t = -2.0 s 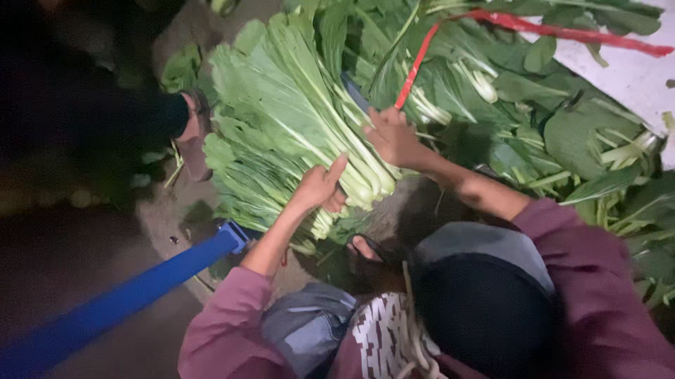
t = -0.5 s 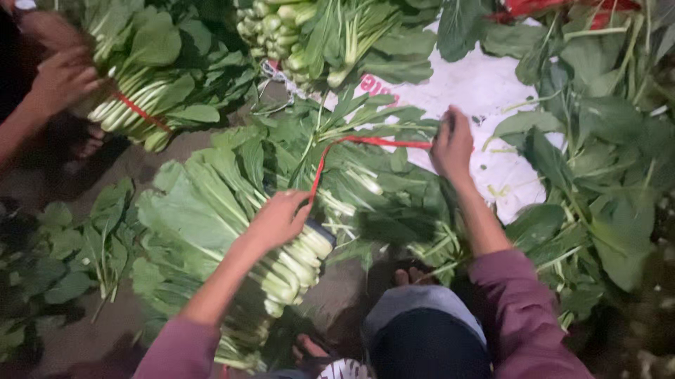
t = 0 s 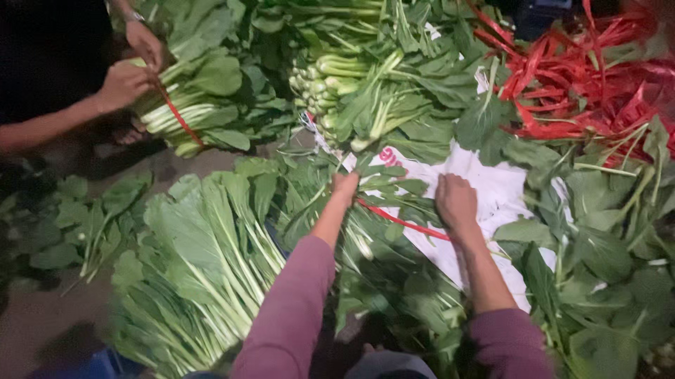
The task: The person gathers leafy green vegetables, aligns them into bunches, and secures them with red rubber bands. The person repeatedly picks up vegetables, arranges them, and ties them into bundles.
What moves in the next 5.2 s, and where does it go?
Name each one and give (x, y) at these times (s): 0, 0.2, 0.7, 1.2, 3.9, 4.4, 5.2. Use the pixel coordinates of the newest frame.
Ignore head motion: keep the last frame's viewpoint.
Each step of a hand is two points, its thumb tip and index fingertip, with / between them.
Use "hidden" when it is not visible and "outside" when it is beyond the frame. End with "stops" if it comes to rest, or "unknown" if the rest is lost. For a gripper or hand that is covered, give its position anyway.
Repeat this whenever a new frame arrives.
white sack with red lettering: (469, 205) (466, 210) (473, 231) (516, 261) (489, 282) stops
bunch of bok choy: hidden hidden hidden hidden hidden (447, 286) (428, 247)
left hand: (359, 163)/(346, 168) (368, 167)/(359, 176) (374, 173)/(375, 173) (496, 208)/(474, 239) (204, 301)/(203, 299) (424, 296)/(432, 281) (374, 254)/(378, 252)
right hand: (435, 174)/(440, 178) (404, 189)/(421, 178) (386, 223)/(394, 210) (522, 249)/(524, 244) unknown

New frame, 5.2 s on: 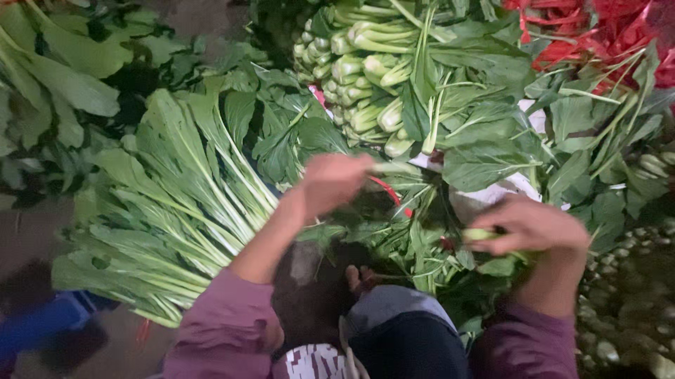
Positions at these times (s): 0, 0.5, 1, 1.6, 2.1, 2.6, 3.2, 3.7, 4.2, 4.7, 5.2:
bunch of bok choy: (422, 168) (316, 122) (326, 135) (336, 157) (329, 141) (325, 156) (328, 155) (322, 157) (317, 154) (331, 163) (322, 162)
left hand: (365, 177)/(369, 174) (389, 182)/(410, 169) (343, 157)/(348, 154) (363, 197)/(371, 181) (351, 163)/(364, 158) (353, 190)/(363, 193) (353, 212)/(368, 184) (345, 202)/(364, 175) (331, 194)/(363, 179) (333, 209)/(366, 189) (326, 209)/(354, 189)
right hand: (484, 249)/(469, 236) (436, 227)/(432, 188) (576, 190)/(540, 173) (385, 142)/(386, 116) (459, 117)/(453, 97) (651, 215)/outside (436, 163)/(414, 149) (409, 77)/(406, 30) (646, 22)/outside (415, 155)/(411, 147) (377, 82)/(367, 39)

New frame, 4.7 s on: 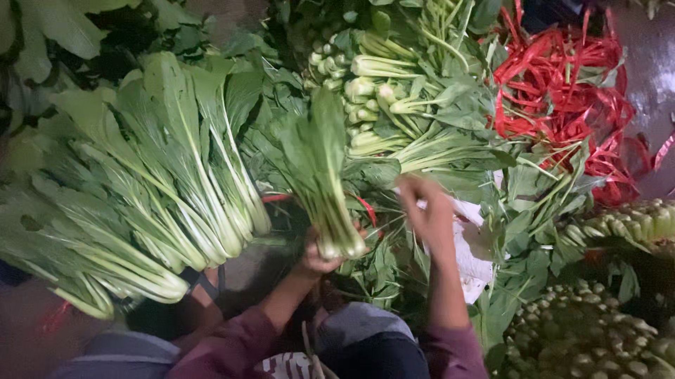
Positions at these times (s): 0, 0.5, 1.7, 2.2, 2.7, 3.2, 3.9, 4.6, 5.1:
bunch of bok choy: (319, 179) (311, 176) (321, 172) (318, 180) (429, 197) (444, 236) (405, 236) (321, 191) (99, 142)
left hand: (311, 224)/(346, 211) (305, 223)/(336, 209) (316, 217)/(353, 204) (311, 240)/(343, 236) (388, 255)/(403, 254) (382, 280)/(389, 241) (316, 261)/(327, 220) (285, 259)/(279, 240) (98, 227)/(108, 197)
right hand: (400, 190)/(397, 182) (377, 117)/(378, 77) (390, 231)/(385, 219) (455, 176)/(486, 152) (433, 278)/(445, 262) (390, 287)/(388, 268) (363, 273)/(369, 253) (346, 223)/(352, 208) (143, 257)/(152, 230)

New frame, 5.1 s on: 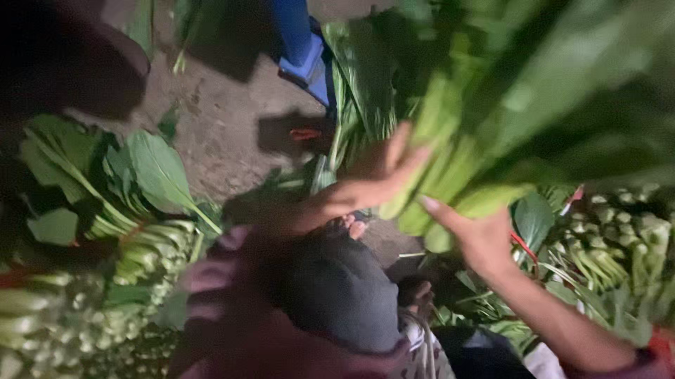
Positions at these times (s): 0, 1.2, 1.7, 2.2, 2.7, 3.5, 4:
large stack of leafy greens: (369, 89) (369, 89) (369, 89) (369, 89) (369, 89) (369, 89) (439, 161)
bunch of bok choy: (506, 116) (439, 145) (385, 122) (397, 147) (392, 131) (386, 133) (385, 124)
left hand: (423, 156)/(418, 127) (374, 210)/(387, 151) (349, 151)/(346, 130) (360, 173)/(358, 165) (345, 157)/(341, 123) (357, 199)/(338, 172) (340, 192)/(330, 156)
right hand: (428, 207)/(437, 189) (385, 228)/(395, 206) (350, 177)/(361, 173) (368, 193)/(379, 175) (377, 164)/(417, 165) (381, 191)/(417, 182) (379, 196)/(419, 177)

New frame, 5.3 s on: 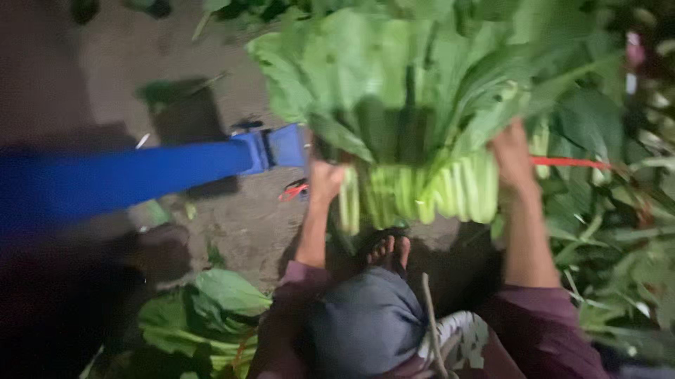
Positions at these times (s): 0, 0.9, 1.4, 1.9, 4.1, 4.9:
red plastic tie strip: (580, 163) (577, 189) (537, 197) stops
large stack of leafy greens: (406, 121) (423, 143) stops
handful of leafy green stalks: hidden hidden (670, 115) outside hidden (604, 168)
left hand: (351, 154)/(311, 127) (289, 162)/(259, 145) outside/(635, 46) outside/(673, 124) outside (555, 229)/(566, 233)
right hand: (484, 125)/(512, 95) (604, 172)/(579, 166) outside/(626, 126) outside/(669, 129) unknown

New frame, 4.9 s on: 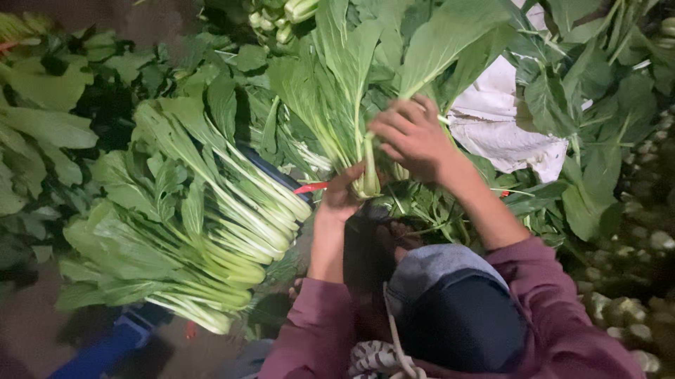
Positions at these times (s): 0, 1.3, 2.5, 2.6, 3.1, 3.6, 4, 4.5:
handful of leafy green stalks: (343, 111) (307, 114) (318, 120) (304, 124) (320, 129) (319, 129) (329, 127) (329, 134)
single leafy green stalk: hidden hidden hidden hidden (432, 87) (449, 64) (367, 124) (373, 135)
left hand: (358, 169)/(376, 163) (315, 163)/(341, 149) (335, 190)/(343, 166) (333, 194)/(338, 167) (319, 172)/(351, 151) (332, 174)/(363, 146) (361, 174)/(378, 154) (344, 175)/(372, 145)
right hand: (394, 146)/(377, 122) (487, 102)/(484, 94) outside (581, 119)/(574, 98) (550, 113)/(543, 109) (496, 109)/(500, 96) (393, 194)/(401, 172) (441, 147)/(456, 143)

